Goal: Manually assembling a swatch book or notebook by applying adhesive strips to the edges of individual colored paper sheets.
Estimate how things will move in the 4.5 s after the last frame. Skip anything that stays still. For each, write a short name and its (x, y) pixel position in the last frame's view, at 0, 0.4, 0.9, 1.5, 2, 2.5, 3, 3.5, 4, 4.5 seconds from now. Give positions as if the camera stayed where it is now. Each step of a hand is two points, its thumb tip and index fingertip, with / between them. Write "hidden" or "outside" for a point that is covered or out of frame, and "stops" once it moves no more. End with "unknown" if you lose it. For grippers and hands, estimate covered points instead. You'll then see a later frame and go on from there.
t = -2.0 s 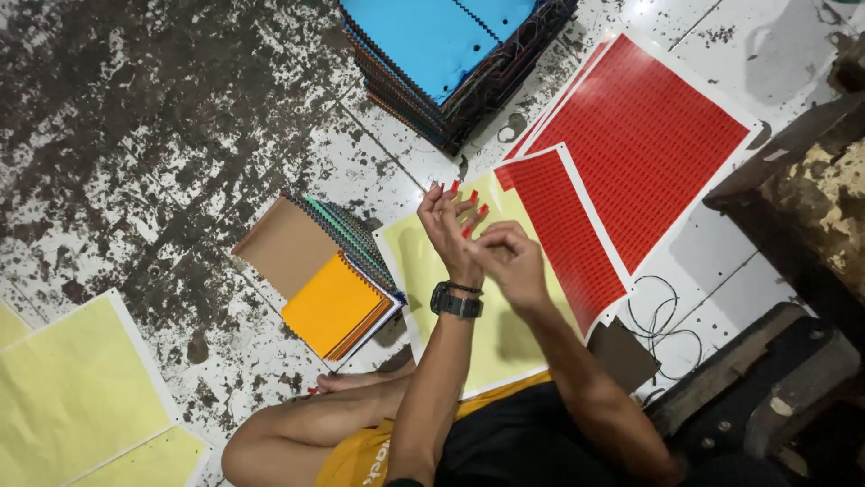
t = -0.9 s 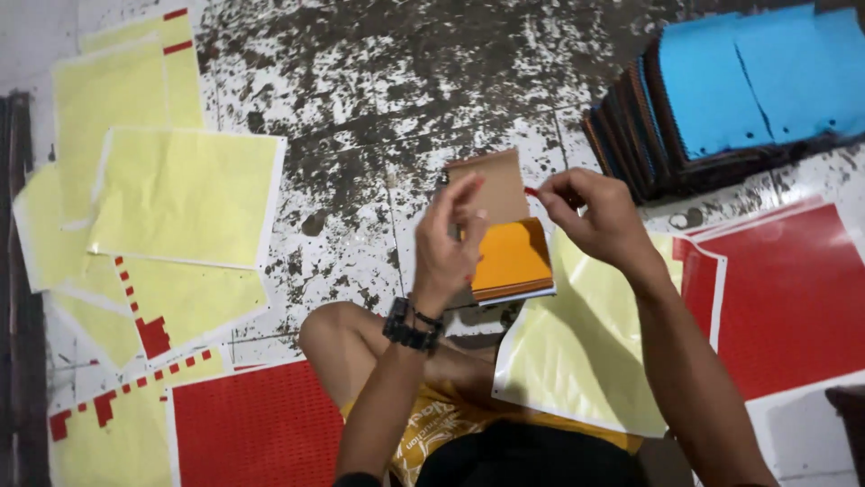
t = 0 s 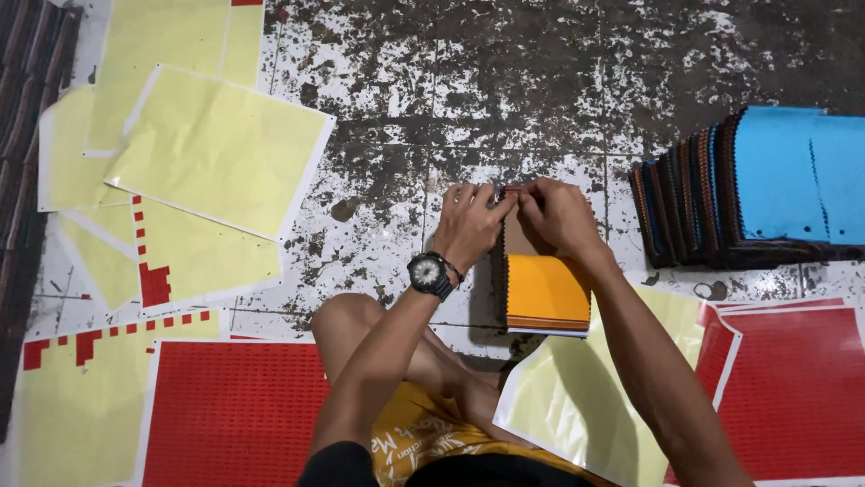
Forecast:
left hand: (496, 207)/(507, 199) (492, 217)/(510, 200) (478, 208)/(486, 188) (498, 206)/(509, 177) (493, 201)/(507, 175) (498, 200)/(514, 194) (486, 200)/(505, 179) (497, 199)/(512, 175) (491, 199)/(503, 189) (501, 195)/(518, 188)
right hand: (522, 206)/(524, 203) (528, 196)/(530, 187) (532, 191)/(531, 182) (536, 213)/(532, 198) (533, 203)/(531, 197) (528, 198)/(529, 196) (540, 191)/(547, 193) (533, 216)/(534, 209) (533, 193)/(534, 190) (536, 194)/(538, 176)

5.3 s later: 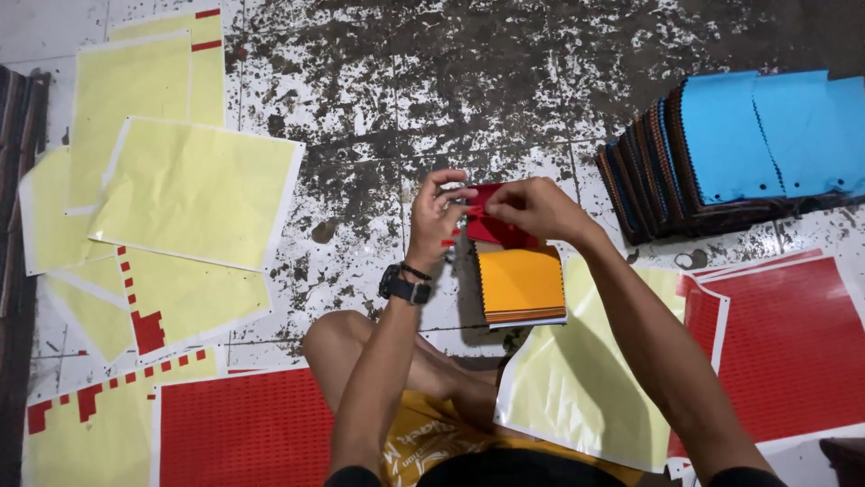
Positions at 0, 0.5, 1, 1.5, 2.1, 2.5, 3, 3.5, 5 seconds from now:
left hand: (460, 208)/(463, 173) (449, 210)/(464, 198) (468, 203)/(482, 195) (467, 184)/(474, 172) (449, 180)/(454, 174) (445, 198)/(451, 190) (455, 200)/(464, 200) (462, 204)/(477, 193) (471, 173)/(480, 177)
right hand: (496, 217)/(495, 212) (493, 200)/(492, 197) (500, 195)/(500, 177) (503, 238)/(498, 222) (482, 210)/(483, 213) (496, 197)/(494, 196) (493, 197)/(492, 198) (501, 185)/(504, 183) (493, 229)/(491, 229)

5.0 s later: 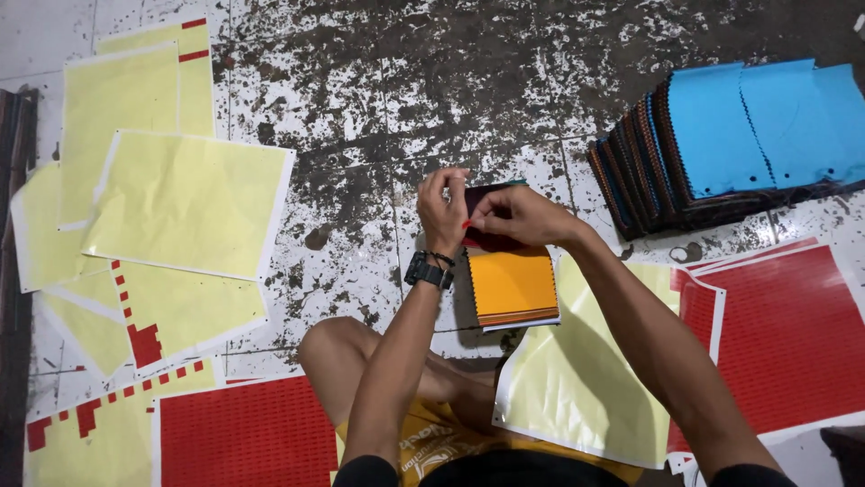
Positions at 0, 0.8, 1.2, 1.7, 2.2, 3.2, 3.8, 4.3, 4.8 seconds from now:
fabric swatch book: (511, 254) (514, 254) (512, 249) (511, 251) (509, 254) (508, 252) (496, 254) (487, 245) (487, 245)
left hand: (458, 175)/(467, 179) (446, 203)/(454, 201) (452, 202)/(469, 195) (459, 200)/(473, 192) (456, 205)/(461, 216) (468, 219)/(475, 211) (460, 225)/(471, 215) (427, 316)/(432, 310) (661, 339)/(663, 324)
right hand: (481, 229)/(480, 229) (482, 198)/(488, 201) (502, 190)/(497, 173) (506, 211)/(509, 207) (495, 228)/(480, 197) (511, 274)/(507, 260) (493, 328)/(491, 292) (677, 284)/(693, 266) (668, 301)/(686, 302)

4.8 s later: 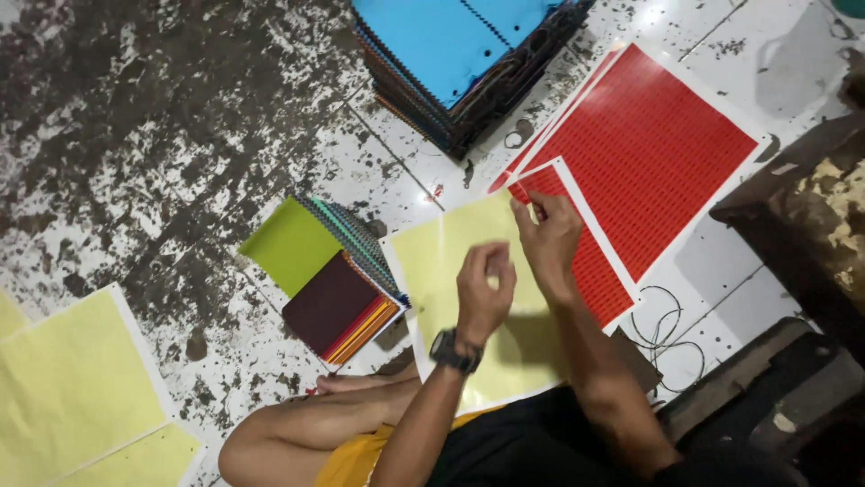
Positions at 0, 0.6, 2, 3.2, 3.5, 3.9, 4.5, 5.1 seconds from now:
left hand: (511, 263)/(506, 246) (514, 222)/(513, 219) (507, 216)/(476, 186) (423, 230)/(406, 203) (224, 304)/(264, 282) (222, 319)/(198, 296) (248, 297)/(246, 281) (249, 290)/(230, 260)
right hand: (515, 207)/(530, 197) (529, 212)/(535, 201) (519, 234)/(517, 215) (477, 186)/(476, 166) (306, 277)/(299, 267) (246, 270)/(252, 263) (263, 261)/(269, 251) (265, 242)/(262, 235)

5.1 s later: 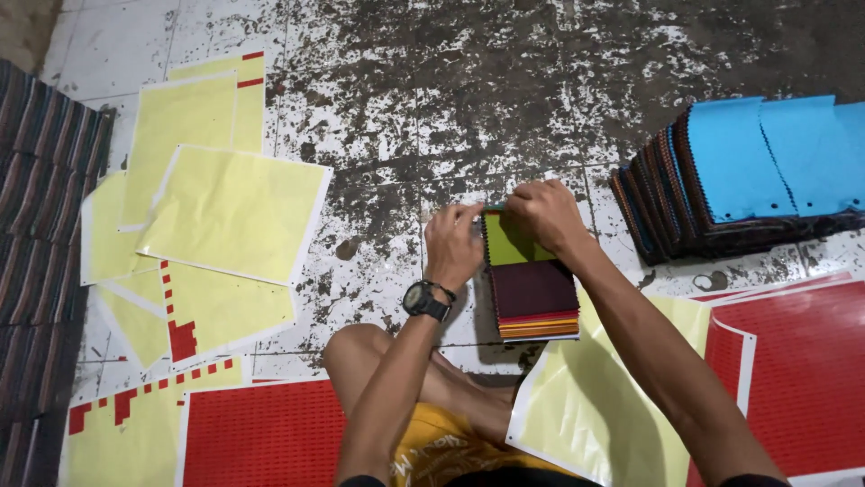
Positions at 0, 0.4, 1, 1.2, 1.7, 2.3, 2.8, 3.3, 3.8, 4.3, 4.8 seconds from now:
left hand: (469, 236)/(481, 206) (469, 232)/(476, 201) (466, 235)/(485, 214) (465, 233)/(481, 218) (474, 226)/(486, 225) (476, 228)/(491, 214) (453, 227)/(454, 192) (468, 224)/(468, 189) (460, 225)/(474, 213) (475, 221)/(488, 215) (455, 222)/(475, 200)
right hand: (507, 214)/(510, 208) (502, 228)/(501, 220) (504, 222)/(505, 222) (504, 223)/(505, 223) (502, 217)/(506, 220) (515, 214)/(515, 206) (517, 231)/(514, 222) (501, 225)/(501, 224) (503, 218)/(504, 219) (511, 215)/(514, 202) (520, 215)/(519, 214)

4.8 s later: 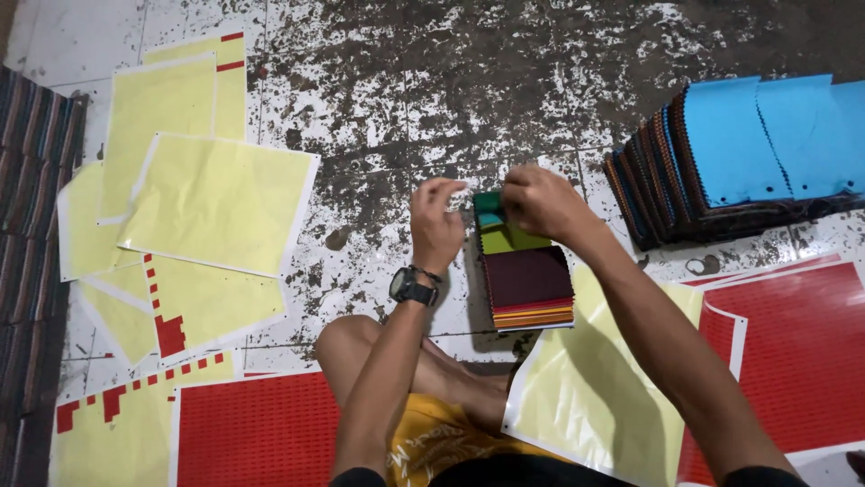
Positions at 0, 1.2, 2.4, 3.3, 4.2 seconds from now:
fabric swatch book: (523, 258) (523, 262) (522, 264) (525, 270) (468, 307)
nearly full red sticker sheet: (259, 436) (259, 436) (259, 436) (259, 436) (230, 472)
left hand: (445, 212)/(465, 188) (461, 211)/(469, 207) (474, 217)/(478, 219) (487, 247)/(488, 235) outside
right hand: (511, 202)/(510, 202) (492, 208)/(495, 205) (508, 253)/(502, 243) (546, 241)/(534, 236) (295, 410)/(284, 376)

